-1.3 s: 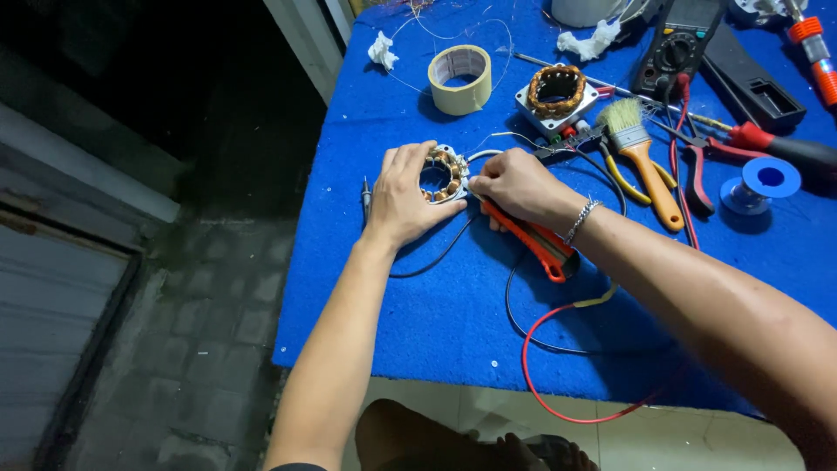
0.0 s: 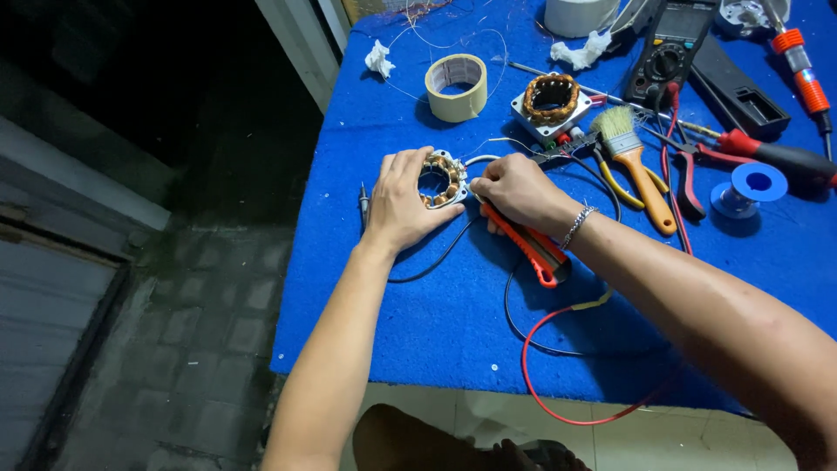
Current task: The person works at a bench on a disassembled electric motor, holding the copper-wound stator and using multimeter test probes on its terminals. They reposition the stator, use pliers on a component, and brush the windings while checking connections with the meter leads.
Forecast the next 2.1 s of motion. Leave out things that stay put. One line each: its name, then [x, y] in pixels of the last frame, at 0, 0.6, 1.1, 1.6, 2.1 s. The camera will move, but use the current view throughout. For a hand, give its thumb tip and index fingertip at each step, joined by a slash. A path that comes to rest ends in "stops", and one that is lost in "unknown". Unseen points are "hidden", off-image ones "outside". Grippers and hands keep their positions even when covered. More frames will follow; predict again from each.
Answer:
orange-red utility knife: [524, 243] [520, 242] [593, 233] [635, 231] [635, 231]
left hand: [460, 208]/[429, 147] [460, 209]/[432, 146] [468, 207]/[431, 151] [461, 229]/[436, 155] [362, 368]/[356, 351]
right hand: [471, 183]/[480, 203] [472, 180]/[480, 202] [553, 161]/[562, 156] [676, 305]/[705, 255] [668, 318]/[688, 287]

